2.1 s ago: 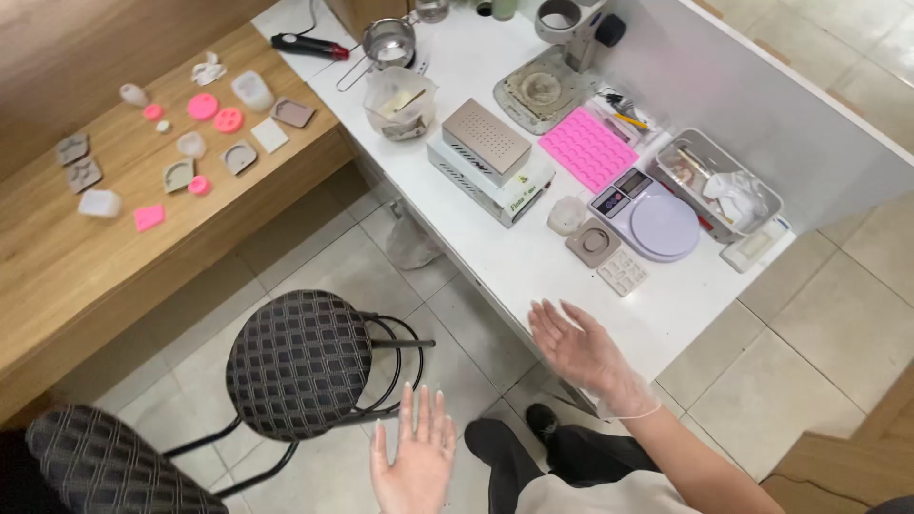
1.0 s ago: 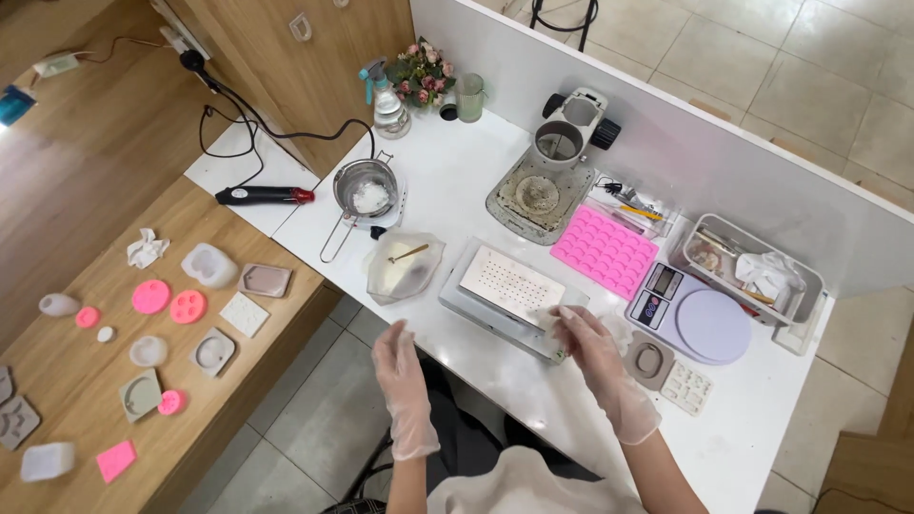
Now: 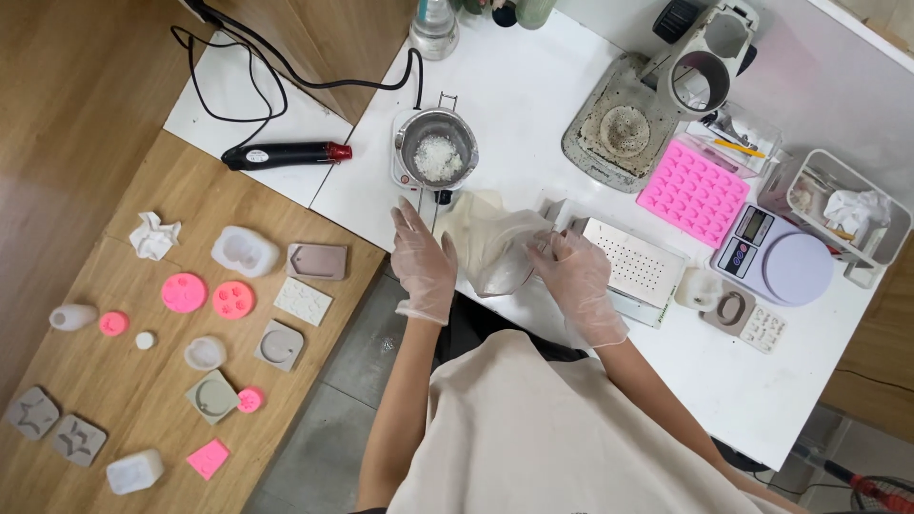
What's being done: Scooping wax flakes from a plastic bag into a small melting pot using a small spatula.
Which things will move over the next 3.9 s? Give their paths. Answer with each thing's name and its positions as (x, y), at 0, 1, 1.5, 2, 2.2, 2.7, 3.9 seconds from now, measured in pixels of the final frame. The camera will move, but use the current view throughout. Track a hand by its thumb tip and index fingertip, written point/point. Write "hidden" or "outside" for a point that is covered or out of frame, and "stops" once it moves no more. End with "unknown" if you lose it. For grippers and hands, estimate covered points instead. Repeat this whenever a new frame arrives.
clear plastic bag of wax flakes: (490, 243) (466, 268) (458, 261) (461, 263) (459, 269) (452, 279) (443, 272)
left hand: (443, 237)/(399, 201) (454, 305)/(447, 295) (459, 311)/(428, 275) (446, 306)/(456, 278) (449, 316)/(429, 277) (448, 326)/(424, 289) (433, 319)/(416, 285)
right hand: (526, 252)/(541, 244) (474, 269)/(480, 244) (456, 251)/(478, 244) (469, 257)/(471, 249) (466, 267)/(465, 263) (466, 284)/(471, 283) (442, 284)/(436, 277)

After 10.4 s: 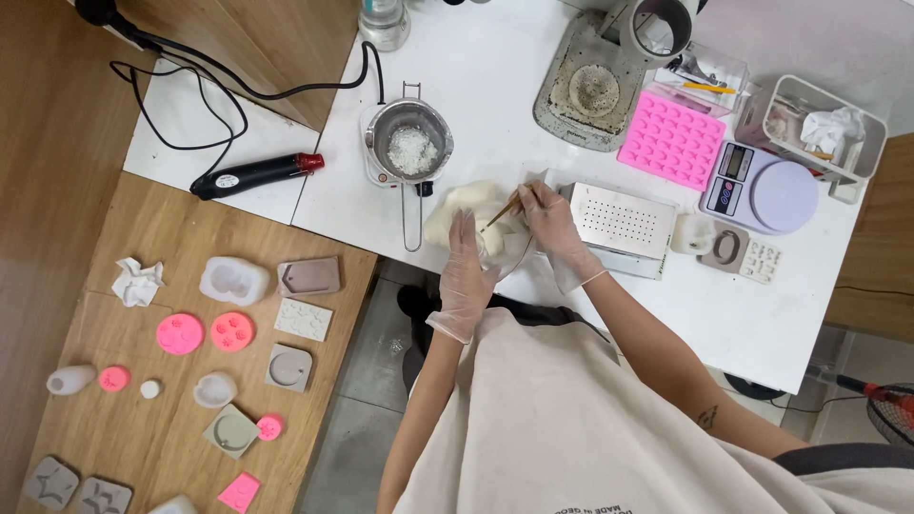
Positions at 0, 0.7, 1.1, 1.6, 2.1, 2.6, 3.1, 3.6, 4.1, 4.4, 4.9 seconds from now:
clear plastic bag of wax flakes: (480, 224) (481, 214) (479, 211) (482, 211) (474, 225) (466, 224) (480, 222) (470, 201) (461, 207) (468, 206) (471, 223)
small gold spatula spoon: (503, 211) (506, 183) (482, 119) (463, 124) (507, 222) (504, 228) (519, 210) (498, 161) (431, 133) (467, 130) (504, 221)
left hand: (497, 271)/(468, 210) (471, 238)/(439, 181) (472, 234)/(439, 181) (479, 235)/(445, 179) (480, 259)/(466, 199) (497, 271)/(493, 218) (479, 258)/(465, 197) (449, 228)/(427, 173) (450, 230)/(429, 179) (452, 231)/(430, 178) (478, 258)/(463, 196)
right hand: (521, 188)/(513, 204) (543, 147)/(529, 162) (524, 87)/(510, 96) (490, 114)/(481, 115) (517, 219)/(518, 221) (511, 222)/(507, 225) (560, 193)/(541, 200) (550, 138)/(527, 148) (433, 132)/(434, 131) (509, 122)/(493, 119) (513, 222)/(514, 226)

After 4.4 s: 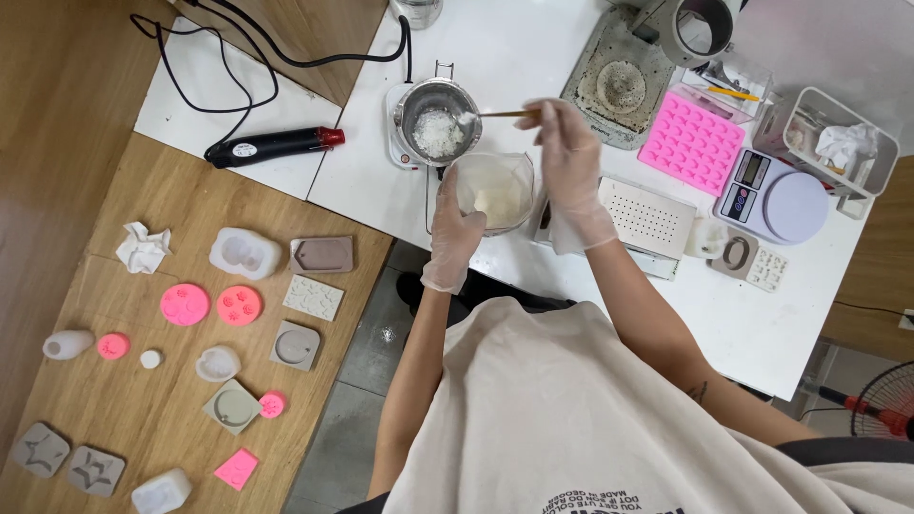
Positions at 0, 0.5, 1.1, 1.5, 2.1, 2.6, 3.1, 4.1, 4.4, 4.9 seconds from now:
clear plastic bag of wax flakes: (493, 193) (497, 211) (485, 208) (493, 206) (510, 199) (491, 182) (490, 181) (490, 199) (485, 204) (502, 207)
small gold spatula spoon: (501, 114) (530, 210) (532, 207) (534, 205) (545, 184) (512, 112) (465, 96) hidden hidden (532, 203)
left hand: (476, 218)/(456, 162) (502, 247)/(492, 182) (526, 254)/(525, 202) (521, 251)/(517, 193) (487, 227)/(470, 163) (470, 199)/(451, 151) (472, 205)/(453, 156) (526, 255)/(529, 196) (525, 257)/(528, 203) (520, 248)/(518, 190)
right hand: (546, 108)/(529, 105) (539, 212)/(540, 216) (532, 209)/(531, 210) (548, 195)/(536, 200) (595, 162)/(577, 171) (571, 88)/(547, 97) (476, 101)/(470, 87) (534, 212)/(534, 215) (521, 206)/(520, 216) (555, 194)/(542, 195)

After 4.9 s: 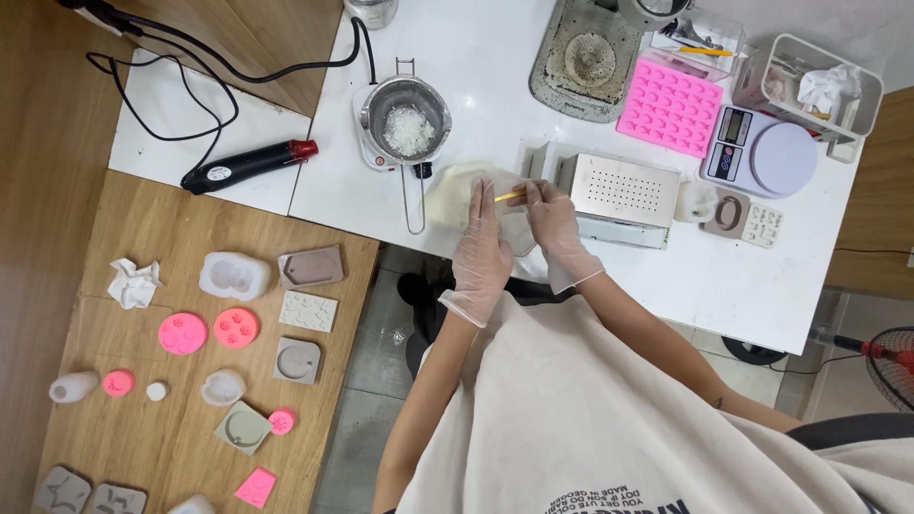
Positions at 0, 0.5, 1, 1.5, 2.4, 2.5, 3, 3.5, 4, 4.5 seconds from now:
clear plastic bag of wax flakes: (476, 201) (479, 195) (463, 177) (463, 175) (453, 183) (454, 187) (456, 189) (462, 196) (478, 187) (457, 174)
small gold spatula spoon: (507, 196) (528, 178) (481, 107) (433, 97) hidden hidden hidden (503, 190) (509, 177) (492, 130)
left hand: (496, 241)/(490, 183) (476, 222)/(458, 155) (442, 189)/(424, 148) (444, 191)/(425, 148) (487, 233)/(483, 172) (492, 238)/(491, 180) (500, 236)/(498, 181) (486, 236)/(480, 174) (454, 216)/(437, 150) (426, 197)/(407, 144)
right hand: (528, 185)/(516, 187) (573, 160)/(553, 167) (531, 86)/(513, 93) (444, 94)/(440, 88) (499, 189)/(506, 200) (500, 190)/(506, 204) (500, 189)/(500, 194) (518, 179)/(505, 187) (557, 153)/(536, 162) (545, 106)/(522, 115)

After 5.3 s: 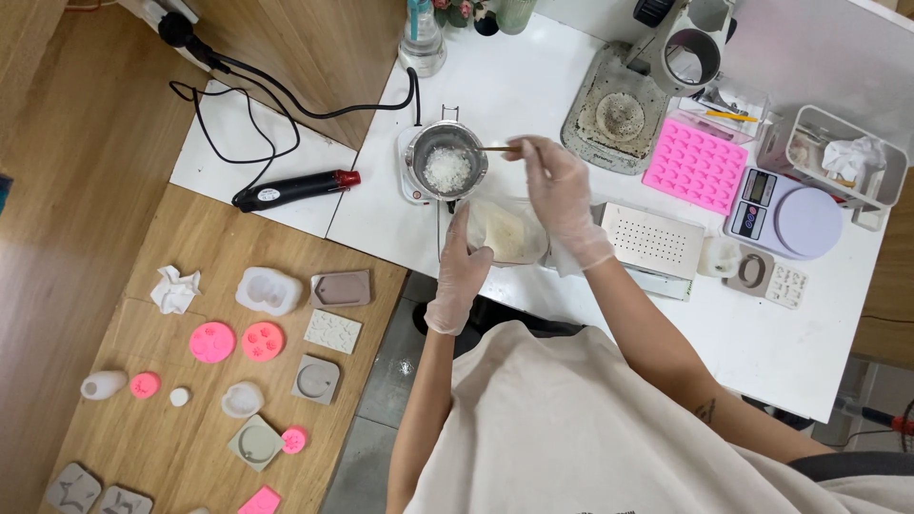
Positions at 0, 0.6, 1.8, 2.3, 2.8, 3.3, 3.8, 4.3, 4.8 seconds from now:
clear plastic bag of wax flakes: (506, 231) (492, 234) (506, 244) (501, 217) (498, 217) (502, 227) (494, 241) (487, 240) (486, 240)
small gold spatula spoon: (496, 148) hidden (551, 239) (545, 204) (496, 135) (501, 143) (523, 243) (512, 247) (504, 250)
left hand: (484, 255)/(467, 198) (524, 290)/(527, 237) (511, 278)/(505, 220) (474, 229)/(460, 180) (474, 232)/(461, 188) (482, 245)/(465, 194) (504, 284)/(497, 224) (530, 300)/(530, 248) (528, 296)/(530, 242)
right hand: (524, 145)/(512, 147) (539, 251)/(545, 260) (589, 223)/(570, 231) (600, 184)/(578, 194) (535, 119)/(520, 121) (540, 135)/(525, 137) (535, 246)/(538, 249) (526, 256)/(530, 263) (527, 247)/(526, 258)

